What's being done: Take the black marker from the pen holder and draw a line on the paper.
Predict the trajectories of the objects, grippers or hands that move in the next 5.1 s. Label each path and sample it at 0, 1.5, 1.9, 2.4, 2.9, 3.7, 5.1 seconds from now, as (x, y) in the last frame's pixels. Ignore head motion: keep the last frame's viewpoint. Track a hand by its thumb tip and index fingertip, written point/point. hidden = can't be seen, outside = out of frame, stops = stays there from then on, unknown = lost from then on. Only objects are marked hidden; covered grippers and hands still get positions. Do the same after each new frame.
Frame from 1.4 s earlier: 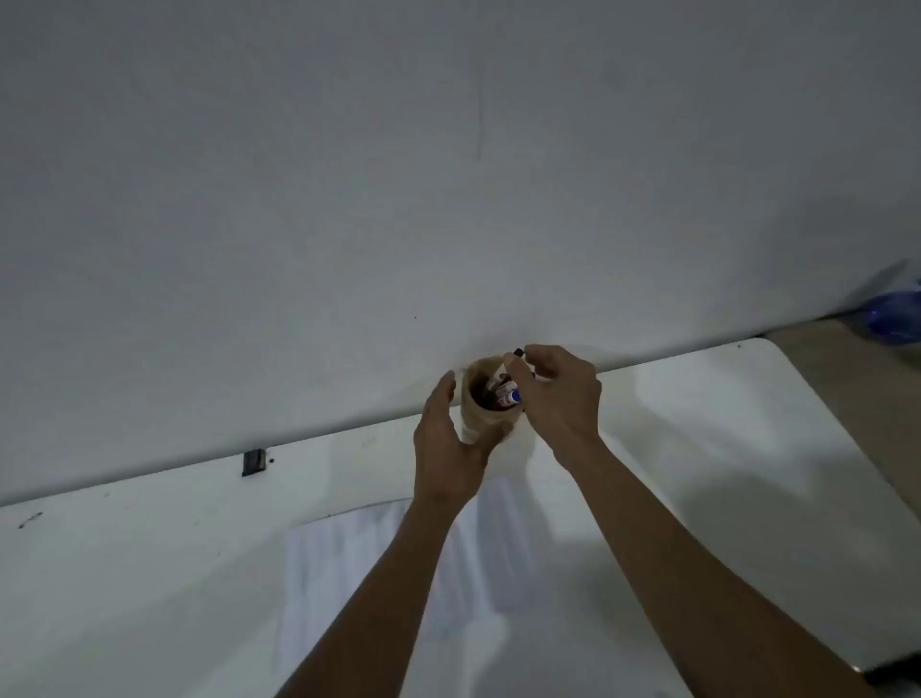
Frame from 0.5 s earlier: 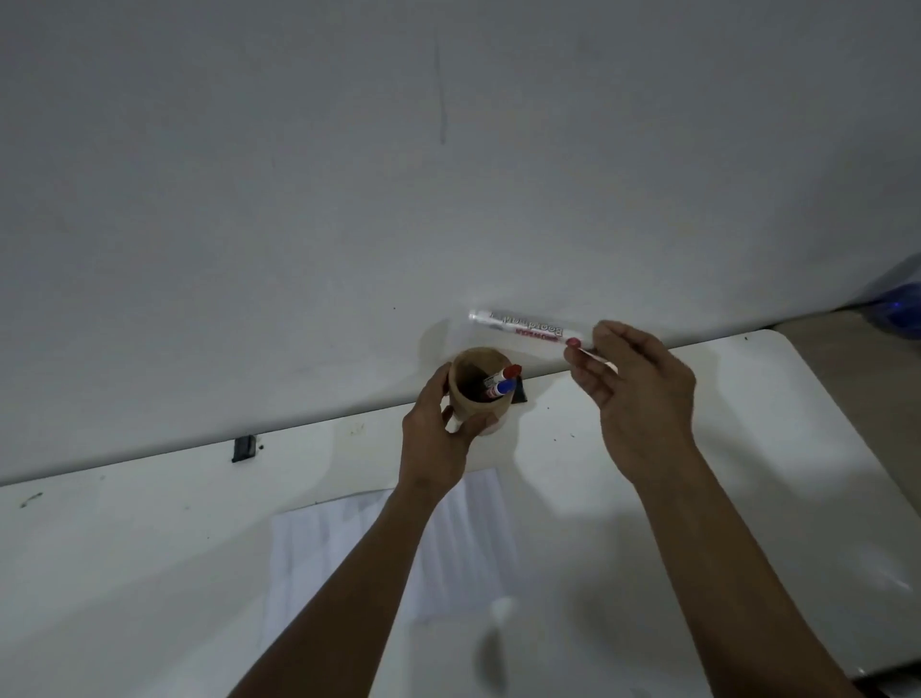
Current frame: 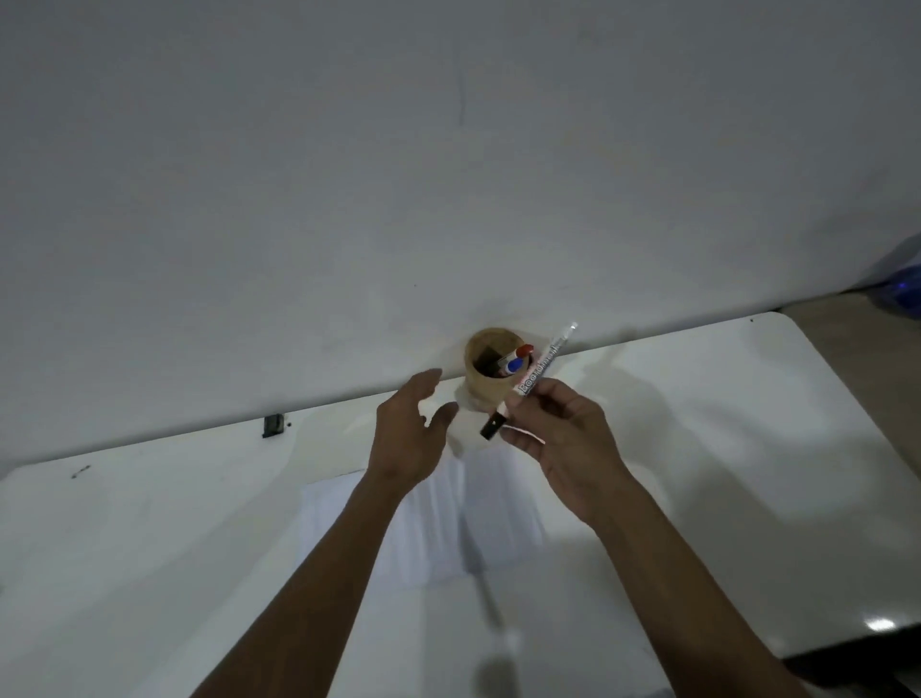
black marker: (531, 379) (364, 489) (356, 478) (355, 489) (349, 476) (349, 477) (342, 483)
black marker cap: (492, 426) (241, 487) (253, 479) stops
left hand: (452, 405)/(435, 370) (246, 491)/(245, 483) (263, 489)/(259, 480) (272, 549)/(257, 516) (305, 562)/(298, 516) (307, 561)/(296, 516) (254, 495)/(242, 462)
right hand: (507, 403)/(507, 387) (349, 488)/(350, 484) (340, 476)/(342, 475) (323, 489)/(336, 483) (315, 486)/(331, 484) (315, 485)/(331, 485) (312, 494)/(325, 476)

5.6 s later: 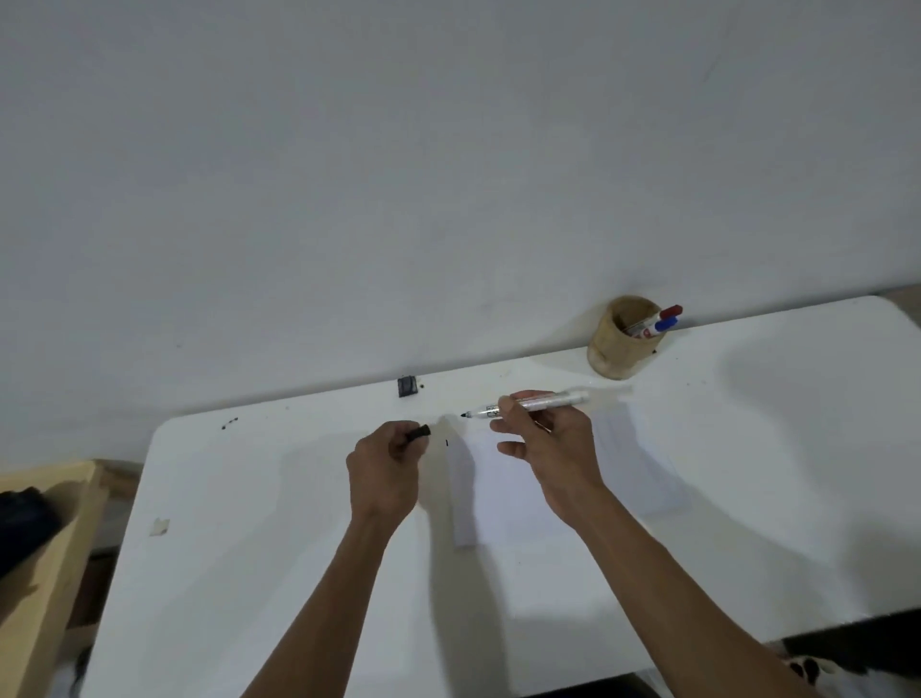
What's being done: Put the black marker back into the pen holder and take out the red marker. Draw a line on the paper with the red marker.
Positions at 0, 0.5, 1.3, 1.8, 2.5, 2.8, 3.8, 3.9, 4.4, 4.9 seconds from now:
black marker: (525, 404) (509, 409) (577, 408) (656, 340) (653, 305) (641, 315) stops
black marker cap: (417, 433) (432, 441) (505, 419) (655, 308) (687, 287) (659, 302) stops
red marker: (651, 321) (651, 321) (651, 321) (651, 321) (651, 321) (660, 314) (698, 288) (744, 268) (720, 365) (569, 414)
red marker cap: (671, 312) (671, 312) (671, 312) (671, 312) (671, 312) (685, 301) (738, 259) (783, 240) (726, 296) (565, 415)
left hand: (421, 440)/(422, 431) (436, 450)/(436, 436) (507, 429)/(515, 421) (645, 336)/(635, 320) (672, 342)/(644, 298) (667, 345)/(631, 305) (664, 346)/(639, 304) (666, 346)/(640, 303) (647, 359)/(604, 309) (553, 404)/(563, 409)
right hand: (504, 401)/(508, 402) (478, 410)/(480, 416) (584, 414)/(611, 398) (658, 345)/(658, 305) (682, 282)/(686, 278) (671, 287)/(664, 290) (765, 242)/(744, 251) (816, 220)/(794, 229) (717, 297)/(717, 298) (564, 431)/(588, 410)

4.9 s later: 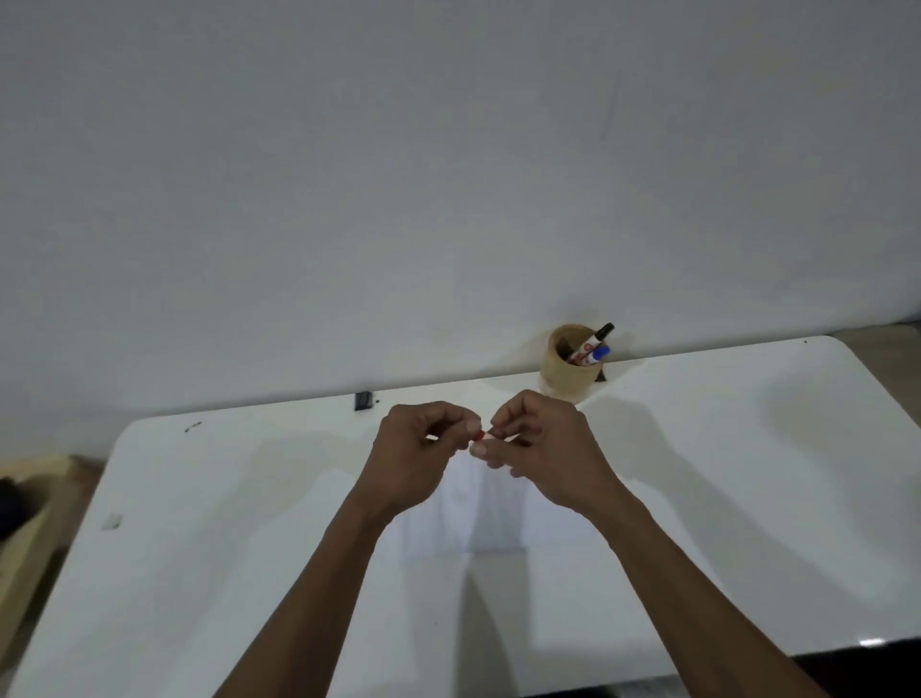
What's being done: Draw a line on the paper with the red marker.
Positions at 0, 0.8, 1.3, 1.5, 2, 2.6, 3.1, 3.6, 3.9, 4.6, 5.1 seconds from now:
red marker: (489, 435) (439, 475) (461, 436) (462, 434) (463, 436) (445, 448) (443, 449) (443, 449) (442, 449) (451, 434) (472, 427)
red marker cap: (478, 435) (371, 507) (346, 443) stops
left hand: (469, 424)/(478, 429) (362, 512)/(370, 518) (350, 445)/(347, 444) (356, 447)/(351, 445) (345, 462)/(325, 449) (393, 508)/(389, 482) (393, 508)/(387, 481) (394, 509)/(386, 481) (395, 508)/(387, 480) (394, 509)/(386, 481) (358, 475)/(353, 443)
right hand: (474, 450)/(500, 431) (411, 474)/(407, 482) (440, 431)/(438, 437) (442, 428)/(441, 435) (430, 442)/(447, 437) (404, 452)/(420, 453) (402, 449)/(421, 455) (402, 452)/(420, 455) (401, 455)/(420, 457) (411, 441)/(422, 434) (432, 434)/(439, 417)

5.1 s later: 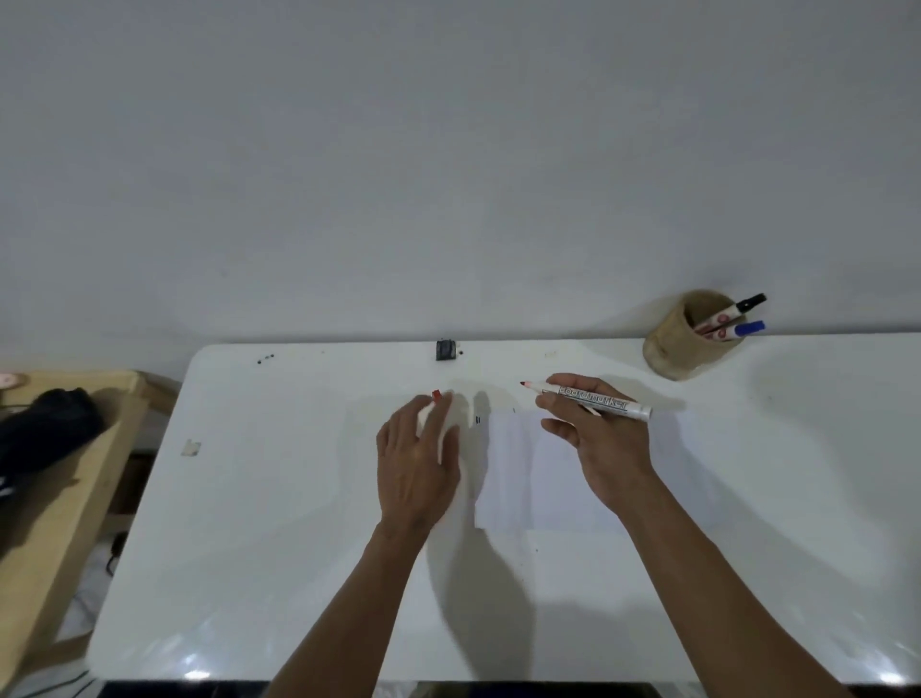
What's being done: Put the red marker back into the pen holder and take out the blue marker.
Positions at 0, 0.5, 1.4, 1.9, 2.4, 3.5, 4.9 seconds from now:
red marker: (587, 399) (575, 375) (551, 435) (582, 463) (673, 433) (755, 289) (720, 313)
red marker cap: (436, 394) (440, 392) (466, 463) (494, 459) (666, 375) (811, 260) (749, 297)
left hand: (447, 432)/(443, 398) (442, 400)/(443, 394) (471, 477)/(478, 464) (498, 469)/(506, 460) (676, 390)/(679, 391) (736, 356)/(699, 300) (727, 353)/(699, 303)
right hand: (544, 402)/(555, 384) (551, 374)/(554, 370) (514, 441)/(516, 440) (598, 471)/(619, 469) (665, 451)/(678, 407) (787, 274)/(823, 248) (744, 328)/(746, 322)

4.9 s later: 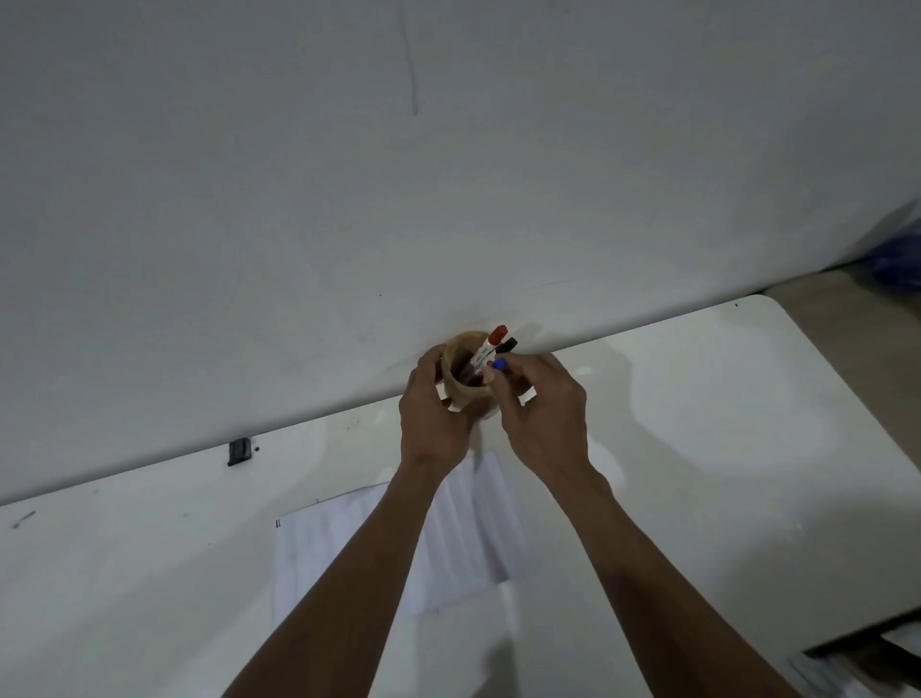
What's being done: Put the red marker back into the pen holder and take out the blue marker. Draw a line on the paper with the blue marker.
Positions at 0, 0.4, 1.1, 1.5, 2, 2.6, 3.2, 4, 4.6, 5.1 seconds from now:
blue marker: (488, 371) (557, 339) (362, 581) (320, 651) (318, 579) (350, 502) (343, 513) (331, 506) stops
blue marker cap: (499, 364) (614, 300) (320, 574) (238, 681) (254, 637) (223, 517) (228, 513) stops
left hand: (492, 397)/(458, 350) (492, 401)/(455, 352) (314, 586)/(322, 567) (239, 680)/(246, 672) (249, 649)/(262, 642) (225, 522)/(225, 520) (208, 534)/(179, 515) (271, 597)/(266, 544) stops
right hand: (493, 372)/(497, 364) (604, 304)/(595, 302) (342, 594)/(354, 579) (309, 682)/(326, 645) (272, 605)/(277, 609) (318, 510)/(319, 515) (298, 527)/(314, 522) (289, 522)/(304, 520) stops

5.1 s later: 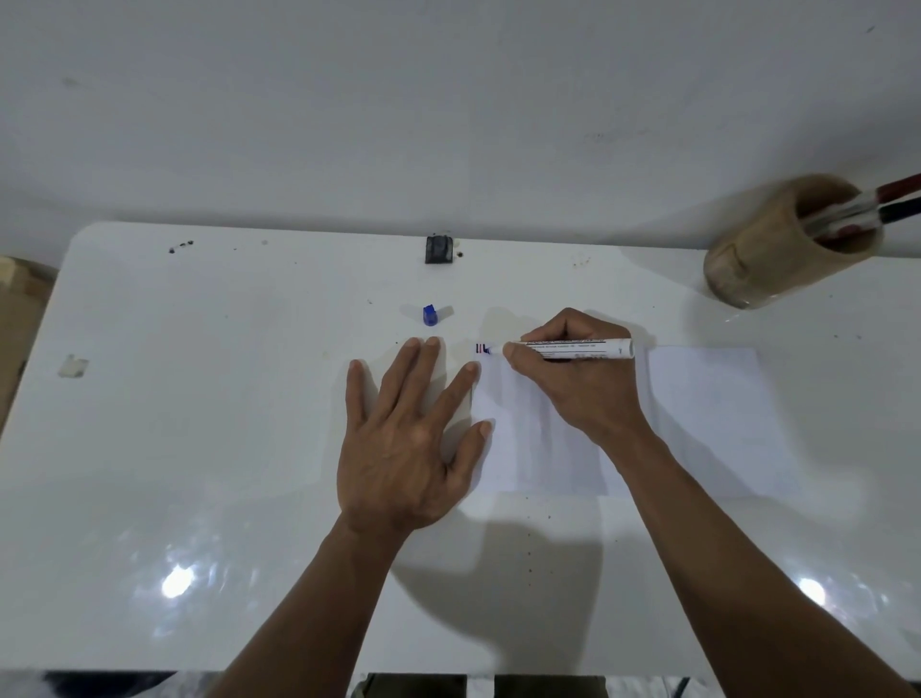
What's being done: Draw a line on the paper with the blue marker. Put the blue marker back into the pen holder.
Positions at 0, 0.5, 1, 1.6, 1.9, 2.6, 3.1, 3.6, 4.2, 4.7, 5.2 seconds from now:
blue marker: (561, 348) (561, 349) (631, 318) (649, 326) (679, 281) (649, 418) (718, 470) (859, 353) outside (856, 237) (853, 237)
blue marker cap: (429, 314) (429, 314) (429, 314) (428, 313) (477, 299) (488, 450) (558, 465) (859, 263) outside (899, 225) (902, 223)
left hand: (475, 420)/(464, 363) (477, 421)/(465, 364) (481, 414)/(461, 377) (425, 318)/(430, 315) (483, 316)/(483, 300) (495, 461)/(508, 447) (556, 470)/(566, 474) (893, 291)/(884, 284) (858, 284)/(800, 193) (873, 266)/(833, 191) (856, 273)/(800, 197)
right hand: (510, 345)/(531, 352) (510, 347)/(530, 354) (569, 325)/(596, 304) (604, 330)/(619, 316) (651, 263)/(655, 277) (602, 414)/(599, 417) (778, 481)/(849, 446) (818, 365)/(865, 283) outside (871, 236)/outside (881, 239)/outside

